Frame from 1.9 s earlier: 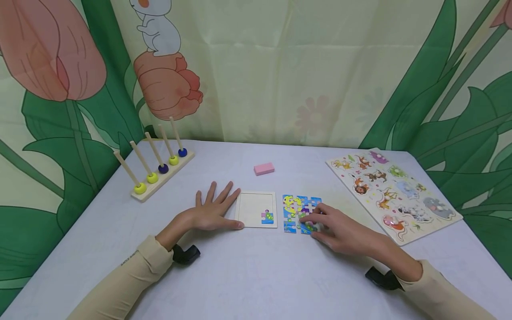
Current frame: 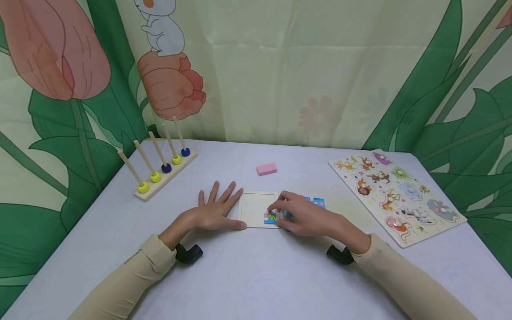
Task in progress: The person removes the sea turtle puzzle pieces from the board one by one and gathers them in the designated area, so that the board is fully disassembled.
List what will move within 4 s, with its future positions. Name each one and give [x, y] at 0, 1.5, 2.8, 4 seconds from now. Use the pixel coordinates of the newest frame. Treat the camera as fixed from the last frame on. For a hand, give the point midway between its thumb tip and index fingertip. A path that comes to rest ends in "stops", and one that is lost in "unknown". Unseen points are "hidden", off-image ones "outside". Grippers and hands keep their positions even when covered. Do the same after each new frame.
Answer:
blue, green and pink jigsaw corner piece: [270, 218] [269, 217] [288, 219] hidden
right hand: [275, 219] [273, 220] [292, 220] unknown

